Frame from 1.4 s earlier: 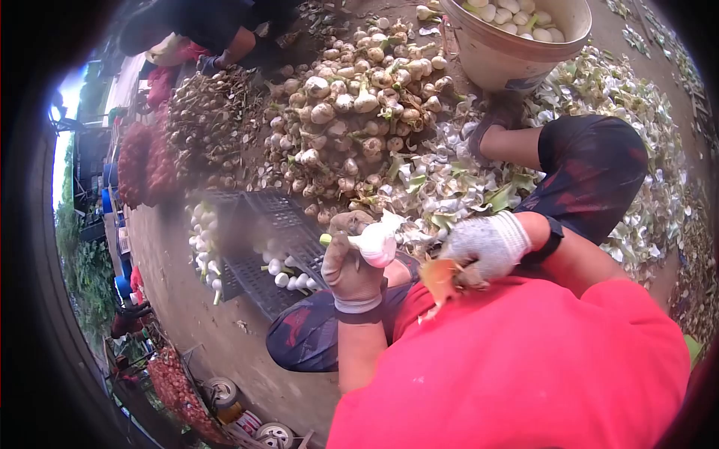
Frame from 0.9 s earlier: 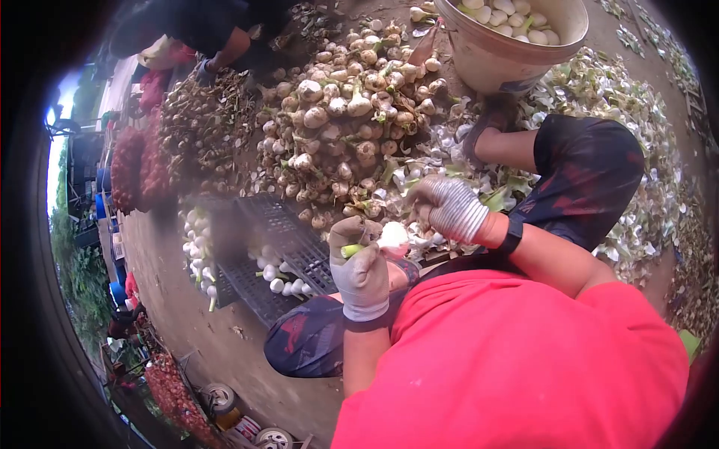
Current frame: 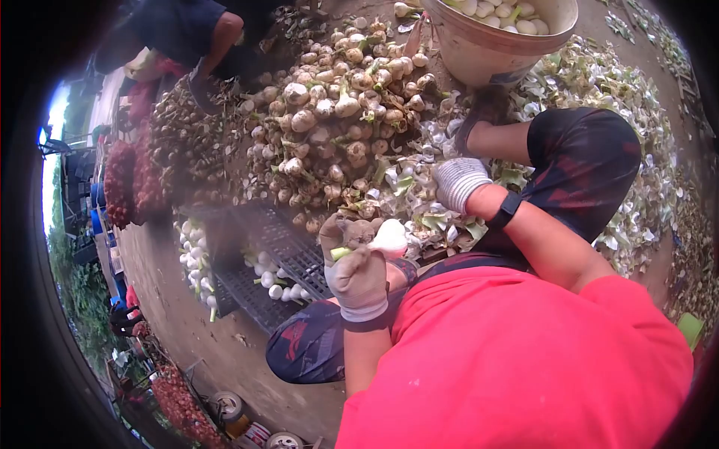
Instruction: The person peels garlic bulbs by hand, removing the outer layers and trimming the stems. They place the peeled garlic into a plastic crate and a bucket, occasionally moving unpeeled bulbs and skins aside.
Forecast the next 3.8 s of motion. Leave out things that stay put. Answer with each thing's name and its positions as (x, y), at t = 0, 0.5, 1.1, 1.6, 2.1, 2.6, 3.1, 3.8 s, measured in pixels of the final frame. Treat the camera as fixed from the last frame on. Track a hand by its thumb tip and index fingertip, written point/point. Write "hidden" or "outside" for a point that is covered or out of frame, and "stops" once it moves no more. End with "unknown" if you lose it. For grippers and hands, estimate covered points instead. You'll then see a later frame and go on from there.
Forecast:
garlic bulb with green stem: (388, 238) (428, 85) hidden hidden hidden hidden hidden hidden
garlic bulb with green stem: hidden hidden (368, 175) (406, 231) (408, 250) (409, 243) (272, 291) hidden
white and green garlic skin: hidden hidden hidden hidden (443, 250) (423, 202) (466, 243) hidden
left hand: (361, 260)/(334, 218) (364, 202)/(360, 196) (380, 179)/(351, 167) (426, 246)/(389, 207) (395, 248)/(383, 228) (392, 272)/(396, 266) (271, 325)/(266, 321) (355, 199)/(358, 208)
right hand: (437, 189)/(437, 183) (463, 110)/(417, 67) (395, 154)/(391, 154) (408, 225)/(410, 229) (443, 256)/(429, 264) (434, 206)/(430, 195) (491, 239)/(490, 227) (433, 206)/(427, 196)

